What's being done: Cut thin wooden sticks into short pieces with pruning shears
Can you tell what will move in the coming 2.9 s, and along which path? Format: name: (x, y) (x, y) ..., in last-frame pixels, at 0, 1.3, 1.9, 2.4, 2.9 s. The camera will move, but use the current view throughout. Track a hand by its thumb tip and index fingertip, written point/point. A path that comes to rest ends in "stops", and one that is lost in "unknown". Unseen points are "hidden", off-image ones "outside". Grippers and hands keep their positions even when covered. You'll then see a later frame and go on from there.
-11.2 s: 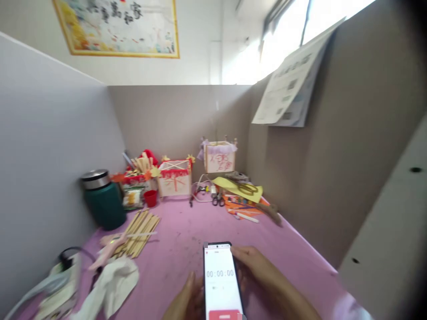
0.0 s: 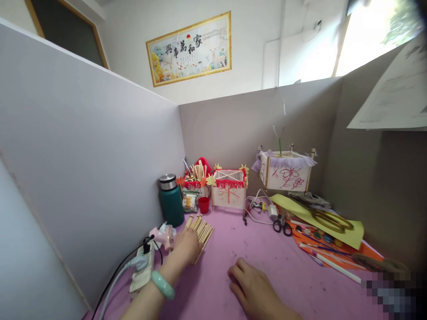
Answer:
bunch of thin wooden sticks: (202, 234) (199, 239) (199, 240) (209, 234) (220, 239)
left hand: (200, 242)/(196, 237) (190, 221)/(189, 223) (195, 229)/(195, 230) (217, 241)/(208, 234) (221, 252)/(216, 237)

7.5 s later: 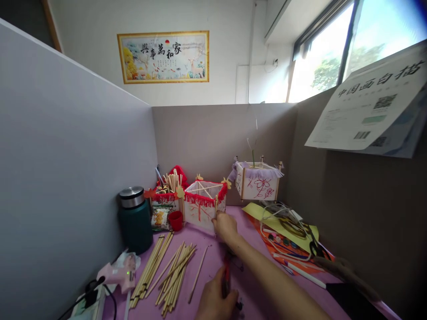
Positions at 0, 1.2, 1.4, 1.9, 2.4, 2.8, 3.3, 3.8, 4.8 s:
red-handled pruning shears: (227, 274) (254, 269) (265, 265) (261, 266) (251, 267) (251, 268) (243, 279) stops
left hand: (235, 292)/(229, 267) (263, 303)/(257, 271) outside/(276, 279) (199, 263)/(199, 262) (219, 258)/(220, 270) (221, 260)/(220, 270) (224, 261)/(226, 273) (222, 264)/(221, 265) (222, 260)/(219, 263)

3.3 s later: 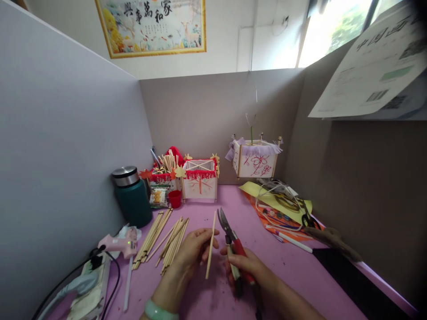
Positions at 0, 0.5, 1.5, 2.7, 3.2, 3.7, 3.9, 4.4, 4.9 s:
red-handled pruning shears: (233, 245) (234, 246) (234, 247) (233, 245) (232, 244) (230, 246) (235, 244) (232, 236) (234, 238)
thin wooden stick: (211, 244) (208, 243) (209, 242) (220, 247) (219, 245) (217, 248) (210, 244) (205, 247) (203, 249)
left hand: (215, 231)/(217, 241) (214, 233)/(214, 235) (214, 230)/(212, 233) (224, 237)/(220, 223) (223, 236)/(220, 225) (220, 236)/(221, 226) (218, 233)/(219, 224) (215, 231)/(216, 223) (213, 233)/(218, 226)
right hand: (228, 254)/(224, 251) (229, 249)/(222, 260) (229, 250)/(223, 261) (228, 254)/(227, 264) (229, 262)/(223, 260) (227, 261)/(225, 264) (234, 251)/(225, 250) (239, 254)/(239, 227) (245, 258)/(238, 230)

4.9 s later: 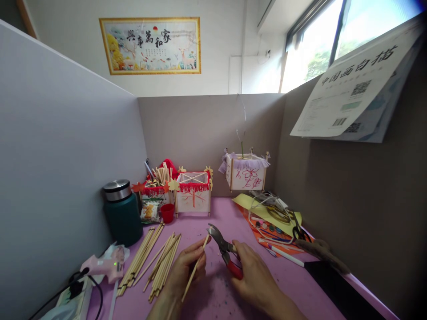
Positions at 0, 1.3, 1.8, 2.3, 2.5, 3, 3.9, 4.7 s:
red-handled pruning shears: (227, 253) (227, 254) (237, 248) (242, 249) (253, 243) (242, 244) (230, 253) (229, 254)
thin wooden stick: (195, 268) (196, 267) (198, 254) (208, 245) (220, 257) (213, 282) (199, 265) (199, 268)
left hand: (205, 249)/(211, 241) (207, 251)/(207, 238) (202, 242)/(202, 240) (208, 242)/(205, 244) (225, 260)/(224, 255) (226, 266)/(230, 273) (208, 249)/(213, 244) (210, 246)/(209, 260)
right hand: (238, 276)/(231, 245) (238, 273)/(231, 255) (229, 261)/(229, 258) (230, 253)/(230, 253) (241, 246)/(242, 243) (233, 252)/(233, 249) (240, 272)/(233, 254) (239, 272)/(234, 255)

